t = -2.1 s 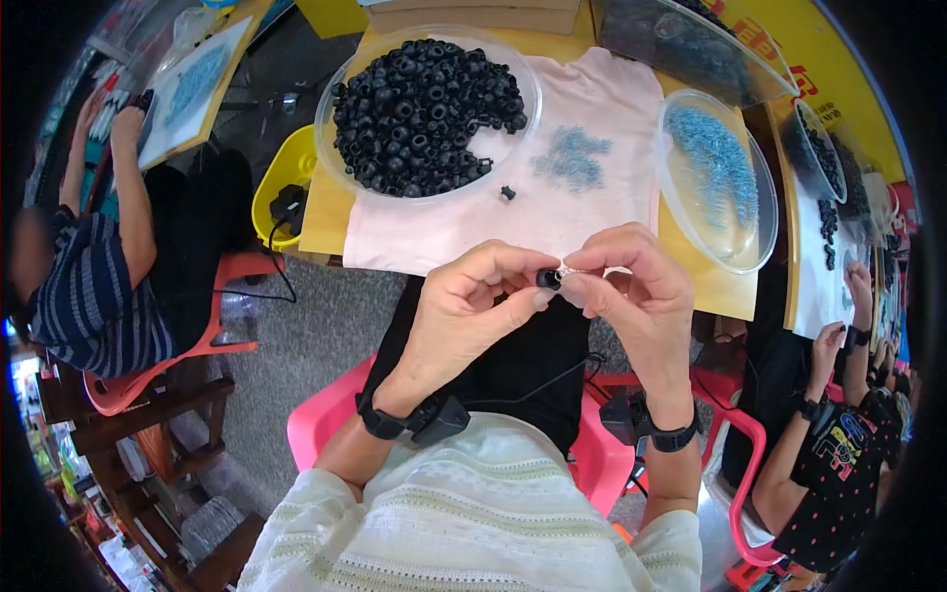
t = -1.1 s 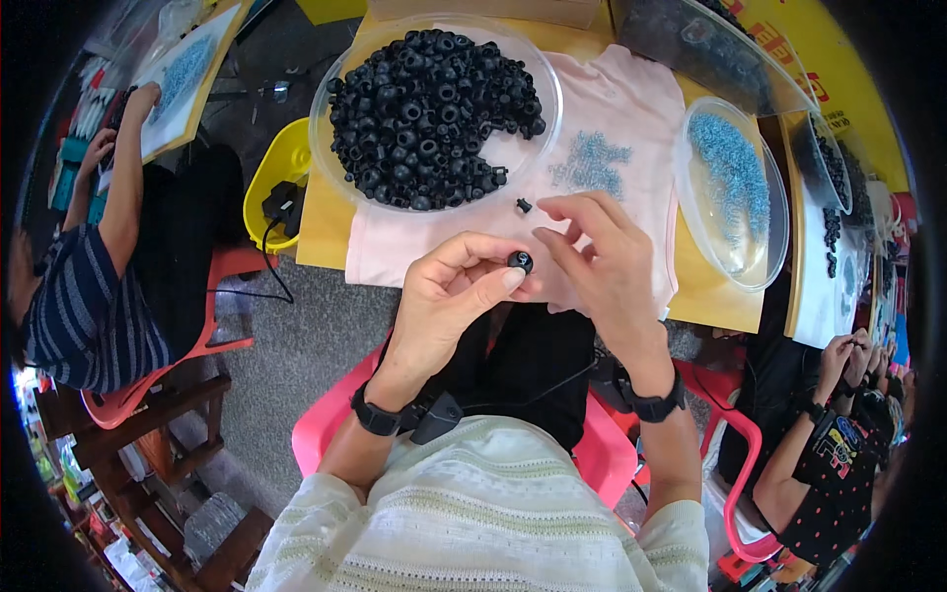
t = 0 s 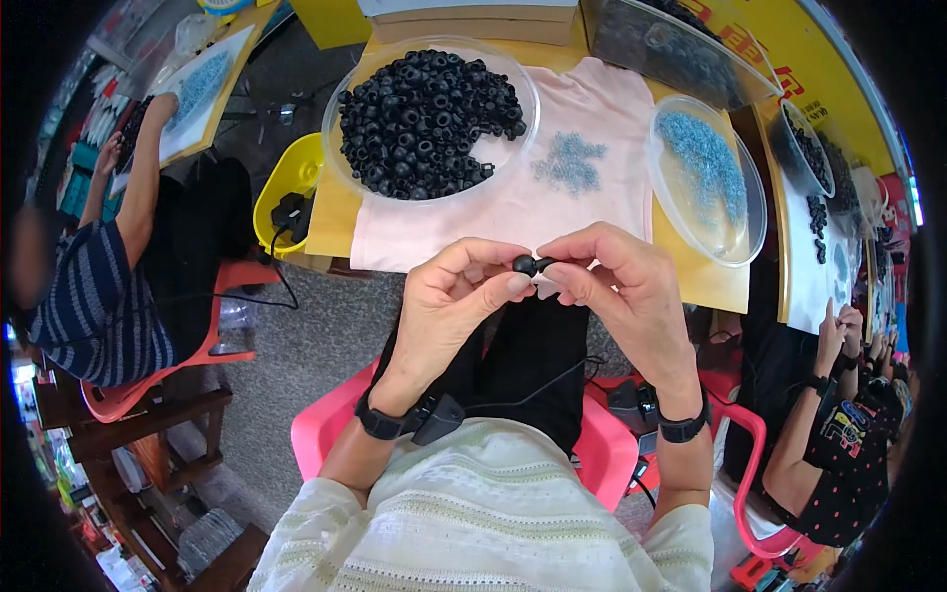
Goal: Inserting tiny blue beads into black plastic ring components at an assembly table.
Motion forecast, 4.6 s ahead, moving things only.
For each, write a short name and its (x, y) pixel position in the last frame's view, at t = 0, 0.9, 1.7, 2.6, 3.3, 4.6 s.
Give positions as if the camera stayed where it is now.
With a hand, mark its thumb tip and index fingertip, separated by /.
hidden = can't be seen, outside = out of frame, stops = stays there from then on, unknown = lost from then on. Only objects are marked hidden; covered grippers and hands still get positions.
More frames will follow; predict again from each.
small black plastic plunger: (545, 263) (548, 257) (549, 255) (553, 249) (558, 245) (543, 243)
left hand: (517, 280)/(519, 251) (521, 276)/(530, 242) (512, 269)/(522, 244) (526, 261)/(534, 243) (527, 266)/(533, 246) (530, 259)/(538, 245)
right hand: (555, 272)/(554, 255) (561, 260)/(546, 250) (563, 255)/(554, 252) (562, 251)/(563, 255) (565, 251)/(566, 250) (547, 251)/(552, 253)

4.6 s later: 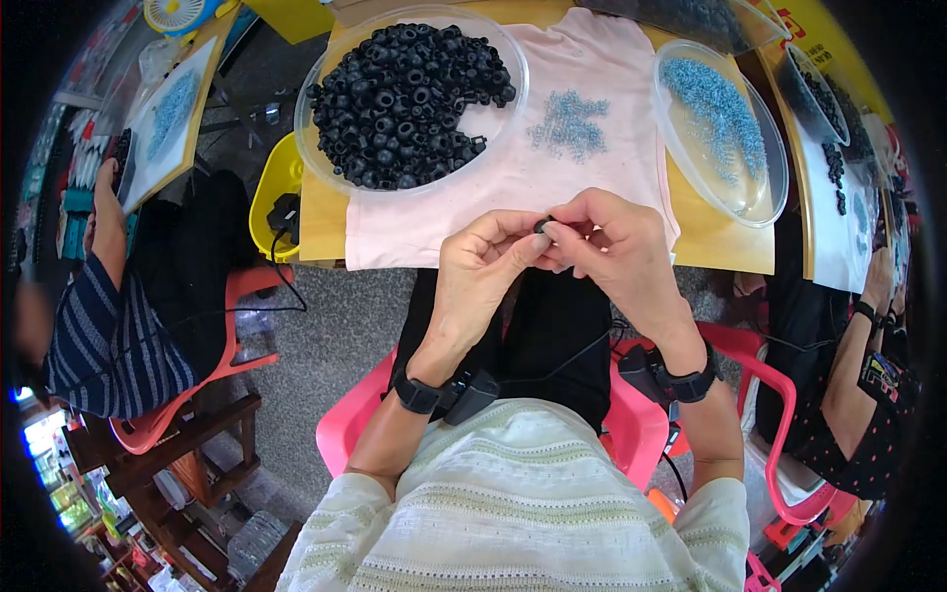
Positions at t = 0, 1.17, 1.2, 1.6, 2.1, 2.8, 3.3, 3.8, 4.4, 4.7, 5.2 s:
black round plastic ring housing: (542, 228) (544, 221) (546, 221) (546, 215) (545, 208) (542, 206) (542, 206) (547, 212) (552, 210) (545, 209) (552, 230)
small black plastic plunger: (549, 221) (565, 208) (564, 208) (560, 208) (557, 195) (551, 197) (548, 194) (550, 200) hidden hidden hidden
left hand: (537, 238)/(544, 221) (532, 228)/(540, 210) (532, 227)/(540, 210) (533, 223)/(542, 208) (535, 216)/(541, 201) (537, 214)/(543, 201) (533, 210)/(538, 198) (535, 209)/(542, 209) (539, 207)/(544, 201) (538, 214)/(541, 207) (534, 222)/(541, 219)
right hand: (555, 228)/(561, 229) (578, 212)/(575, 206) (576, 213)/(574, 207) (572, 211)/(572, 206) (567, 199)/(567, 191) (558, 206)/(565, 198) (552, 224)/(558, 192) (548, 228)/(562, 207) (554, 225)/(568, 213) (547, 236)/(564, 218) (548, 234)/(570, 225)

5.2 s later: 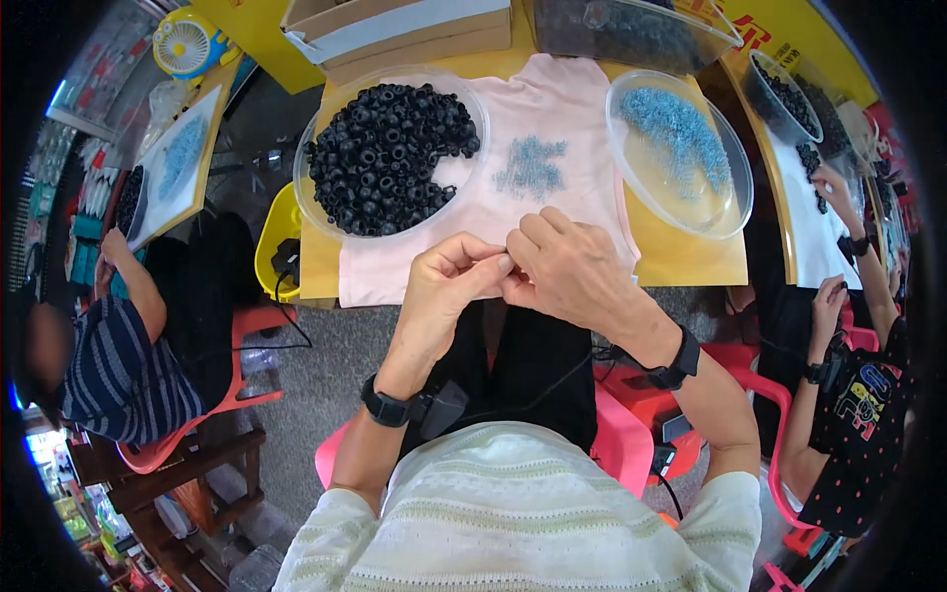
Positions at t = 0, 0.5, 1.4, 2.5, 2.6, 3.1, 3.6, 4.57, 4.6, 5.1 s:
black round plastic ring housing: (516, 264) (523, 283) (505, 269) (559, 256) hidden hidden hidden hidden hidden hidden
left hand: (500, 258)/(506, 255) (505, 273)/(528, 296) (500, 272)/(511, 265) (557, 271)/(560, 248) (552, 272)/(556, 247) (553, 274)/(564, 248) (562, 288)/(571, 256) stops
right hand: (514, 268)/(532, 259) (520, 292)/(543, 279) (509, 279)/(534, 275) (575, 215)/(585, 208) (557, 197)/(571, 177) (563, 191)/(577, 162) (577, 203)/(586, 161) (566, 191)/(587, 160) (566, 192)/(587, 161) (573, 196)/(590, 161)

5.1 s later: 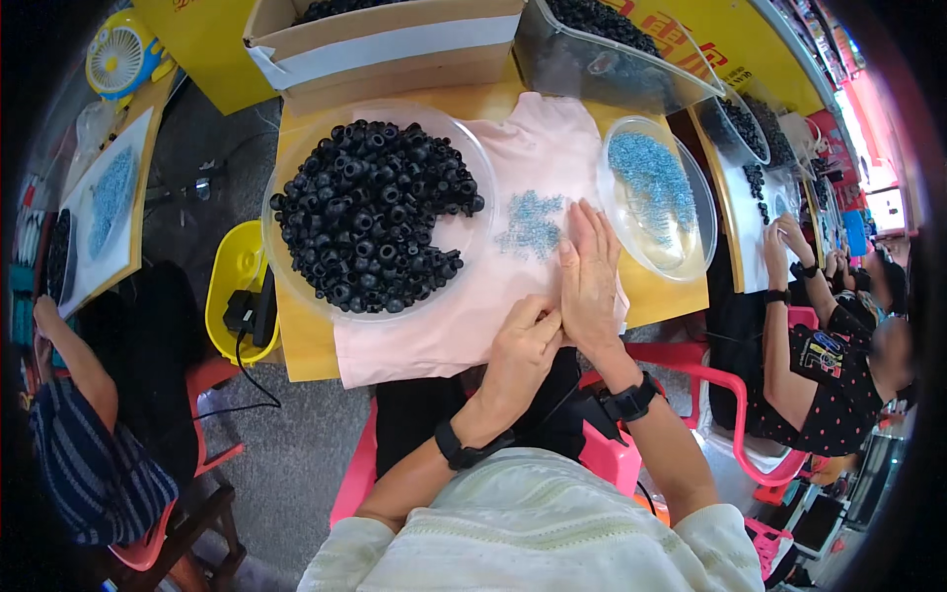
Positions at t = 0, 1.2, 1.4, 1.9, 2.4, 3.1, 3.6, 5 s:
black round plastic ring housing: hidden hidden hidden (536, 282) (564, 312) (539, 318) (553, 335) (534, 311)
small black plastic plunger: hidden hidden hidden (543, 292) (571, 307) (550, 312) hidden (563, 300)
left hand: (558, 330)/(564, 311) (561, 335)/(566, 316) (562, 326)/(567, 305) (531, 294)/(537, 285) (543, 307)/(561, 309) (529, 325)/(536, 301) (546, 341)/(546, 321) (530, 323)/(528, 296)
right hand: (567, 247)/(579, 210) (573, 252)/(586, 210) (565, 245)/(581, 206) (594, 273)/(582, 242) (572, 325)/(567, 294) (586, 305)/(564, 308) (560, 334)/(572, 327) (576, 303)/(562, 294)

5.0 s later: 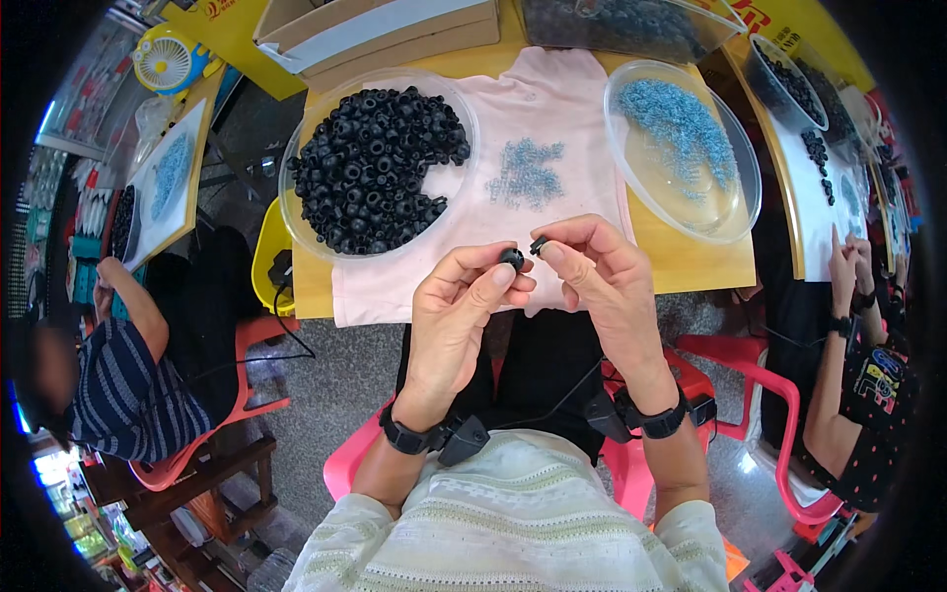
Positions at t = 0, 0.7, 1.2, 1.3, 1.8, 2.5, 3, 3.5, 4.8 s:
black round plastic ring housing: (511, 259) (517, 268) (523, 264) (526, 262) (543, 277) (547, 276) (549, 282) (546, 285) hidden
small black plastic plunger: (539, 246) (530, 256) (533, 254) (536, 253) (546, 262) (554, 263) hidden hidden hidden
left hand: (502, 270)/(507, 243) (507, 279)/(511, 262) (510, 272)/(515, 259) (513, 272)/(519, 256) (519, 277)/(542, 281) (510, 273)/(533, 264) (538, 285)/(540, 280) (529, 276)/(559, 294) (432, 160)/(443, 138)
right hand: (551, 249)/(540, 240) (538, 263)/(536, 253) (541, 278)/(547, 251) (540, 283)/(548, 248) (553, 283)/(563, 259) (555, 282)/(571, 267) (541, 301)/(556, 274) (540, 295)/(562, 276) outside

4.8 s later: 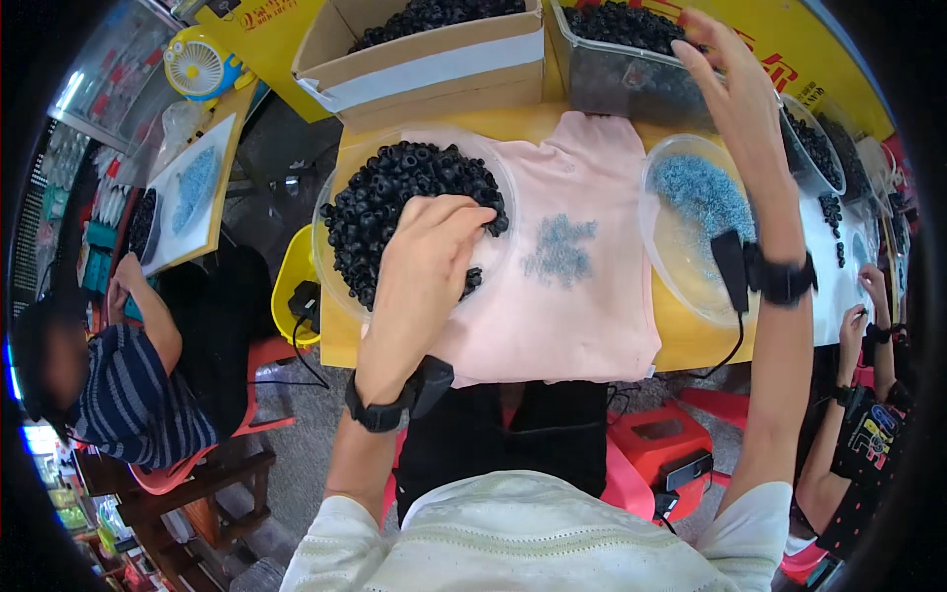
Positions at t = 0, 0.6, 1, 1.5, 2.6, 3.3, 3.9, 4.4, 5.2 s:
black round plastic ring housing: hidden (479, 246) (465, 245) (468, 239) (549, 364) (559, 393) (515, 342) (520, 338) (503, 324)
tiny blue spring-like bead: hidden hidden (589, 270) (602, 262) (587, 285) (572, 395) (542, 359) (523, 336) (507, 321)
small black plastic plunger: hidden hidden hidden hidden (483, 252) (483, 252) (483, 252) (478, 255) (581, 326)
left hand: (473, 234)/(485, 212) (476, 258)/(478, 235) (466, 253)/(458, 237) (477, 254)/(468, 234) (542, 379)/(547, 350) (553, 411)/(564, 371) (508, 355)/(518, 324) (512, 347)/(525, 326) (494, 335)/(505, 310)
right hand: (682, 50)/(688, 35) (594, 286)/(599, 271) (604, 284)/(608, 274) (611, 274)/(612, 261) (602, 304)/(597, 290) (582, 403)/(587, 391) (542, 369)/(532, 348) (490, 245)/(496, 237) (607, 338)/(605, 322)

